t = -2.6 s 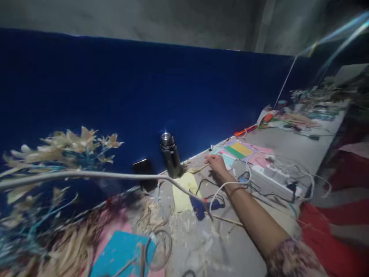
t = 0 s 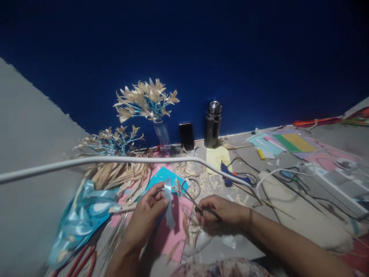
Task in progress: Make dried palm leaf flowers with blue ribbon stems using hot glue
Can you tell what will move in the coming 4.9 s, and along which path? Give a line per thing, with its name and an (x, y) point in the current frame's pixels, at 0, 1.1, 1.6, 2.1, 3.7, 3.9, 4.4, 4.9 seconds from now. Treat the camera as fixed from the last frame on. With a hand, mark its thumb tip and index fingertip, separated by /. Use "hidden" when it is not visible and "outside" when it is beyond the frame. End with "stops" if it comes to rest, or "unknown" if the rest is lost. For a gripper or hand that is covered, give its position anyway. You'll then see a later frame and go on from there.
black-handled scissors: (202, 210) (196, 217) (207, 213) (192, 206) (198, 206) stops
light blue ribbon strip: (169, 203) (176, 209) (162, 206) (141, 184) hidden (204, 153) (203, 153) (208, 159)
blue hot glue gun: (231, 177) (231, 177) (231, 177) (231, 177) (231, 177) (231, 177) (226, 171) (239, 157)
left hand: (172, 197)/(168, 184) (184, 198)/(177, 201) (162, 199)/(155, 203) (149, 179)/(138, 163) unknown
right hand: (197, 219)/(202, 221) (207, 223)/(196, 232) (211, 219)/(212, 221) (197, 217)/(200, 214) (234, 191)/(231, 193) (237, 182)/(235, 178) (233, 178)/(233, 172) (240, 162)/(236, 161)

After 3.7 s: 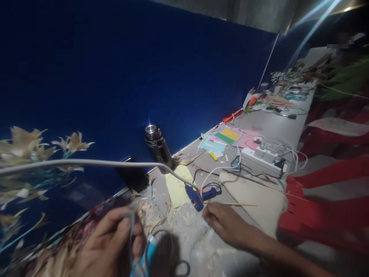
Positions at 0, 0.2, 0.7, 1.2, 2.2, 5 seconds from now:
light blue ribbon strip: hidden (148, 220) (155, 206) (166, 203) (164, 202) hidden
blue hot glue gun: (198, 197) (198, 197) (194, 196) (198, 177) (190, 195) (188, 192)
right hand: (208, 219)/(206, 223) (207, 204)/(204, 200) (203, 200)/(200, 192) (201, 183)/(198, 181) (193, 200)/(192, 199) (190, 196)/(187, 195)

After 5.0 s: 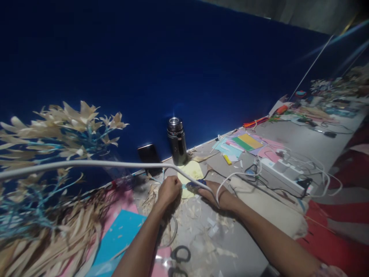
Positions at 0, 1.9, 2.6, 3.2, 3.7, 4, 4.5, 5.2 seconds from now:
light blue ribbon strip: hidden (177, 171) (172, 180) (170, 183) (176, 185) (177, 187) (180, 184) (183, 192)
blue hot glue gun: (197, 186) (199, 208) stops
dried palm leaf flower with thin stem: (200, 158) (196, 156) (183, 149) (178, 149) (170, 153) (167, 156) (166, 158) (171, 160)
right hand: (200, 190)/(197, 189) (197, 150)/(198, 147) (183, 157)/(185, 161) (178, 160)/(181, 164) (172, 167)/(179, 167) (169, 171)/(179, 168) (171, 172)/(181, 170) (179, 163)/(178, 167)

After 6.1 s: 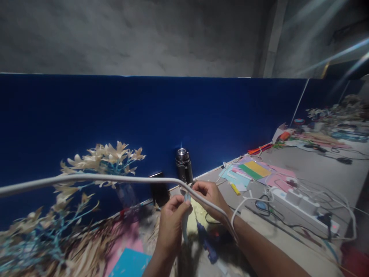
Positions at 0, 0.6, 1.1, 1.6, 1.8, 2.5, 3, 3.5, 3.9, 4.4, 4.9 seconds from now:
light blue ribbon strip: (186, 218) (191, 221) (179, 204) (183, 206) (183, 207) (180, 198) (181, 199) (178, 204) (184, 224) (189, 224) (189, 217)
dried palm leaf flower with thin stem: (187, 189) (190, 190) (171, 186) (187, 169) (178, 180) (177, 182) (175, 184) (172, 191) (184, 189) (187, 189) (187, 191)
left hand: (192, 200)/(188, 205) (193, 202)/(190, 207) (181, 194)/(174, 199) (180, 193)/(177, 198) (180, 193)/(178, 195) (174, 191)/(179, 190) (179, 192)/(180, 197) (175, 191)/(178, 193) (181, 192)/(182, 197) (187, 195)/(185, 200) (191, 200)/(186, 208)
right hand: (191, 192)/(194, 198) (193, 191)/(194, 196) (183, 206)/(185, 207) (186, 193)/(191, 196) (184, 201)/(187, 205) (182, 204)/(187, 207) (182, 206)/(186, 209) (180, 216)/(183, 217) (184, 195)/(188, 201) stops

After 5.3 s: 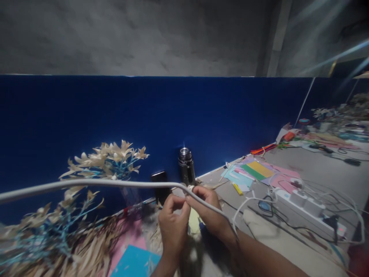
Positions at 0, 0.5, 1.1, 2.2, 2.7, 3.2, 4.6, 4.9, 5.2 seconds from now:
light blue ribbon strip: (188, 202) (188, 212) (190, 215) (186, 200) (188, 202) (189, 216) (183, 219) (181, 222) (177, 220)
blue hot glue gun: (208, 237) (208, 237) (208, 237) (208, 237) (208, 237) (208, 237) (208, 237) (212, 237) (211, 214)
dried palm leaf flower with thin stem: (190, 189) (193, 183) (194, 187) (190, 182) (192, 182) (194, 182) (179, 185) (178, 189) (176, 192)
left hand: (191, 199)/(186, 207) (189, 195)/(192, 201) (196, 203)/(195, 207) (187, 196)/(187, 201) (192, 196)/(190, 205) (196, 201)/(195, 206) (183, 196)/(179, 206) (181, 201)/(176, 211) (180, 201)/(177, 210)
right hand: (187, 198)/(190, 202) (191, 189)/(196, 193) (192, 196)/(190, 193) (189, 190)/(191, 192) (189, 188)/(191, 193) (193, 184)/(192, 188) (206, 217)/(207, 218) (222, 250)/(217, 236) (218, 231)/(214, 224)

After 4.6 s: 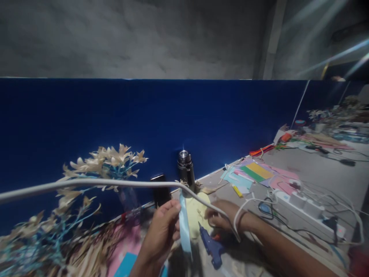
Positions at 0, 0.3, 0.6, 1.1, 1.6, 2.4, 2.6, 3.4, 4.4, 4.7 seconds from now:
light blue ribbon strip: (184, 224) (182, 227) (178, 225) (189, 230) (190, 229) (190, 218) (189, 232) (188, 233) (188, 234) (182, 232)
blue hot glue gun: (212, 246) (213, 243) (213, 222) (220, 216) (225, 212) (221, 215) (221, 214) (221, 214) (221, 216) (212, 232)
dried palm leaf flower with thin stem: (180, 189) (179, 193) (177, 196) (187, 199) (188, 196) (189, 196) (194, 199) (194, 199) (195, 199) (191, 196)
left hand: (184, 201)/(180, 211) (182, 205)/(177, 216) (181, 205)/(177, 215) (189, 209)/(186, 219) (190, 208)/(186, 214) (192, 206)/(189, 218) (196, 212)/(191, 223) (196, 213)/(190, 225) (196, 214)/(190, 224) (194, 213)/(187, 224)
right hand: (207, 221)/(208, 222) (224, 255)/(218, 241) (219, 235)/(215, 228) (221, 232)/(213, 230) (233, 209)/(220, 228) (222, 227)/(212, 228) (222, 226)/(213, 231) (223, 224)/(216, 234) (223, 225)/(217, 236) (212, 245)/(214, 239)

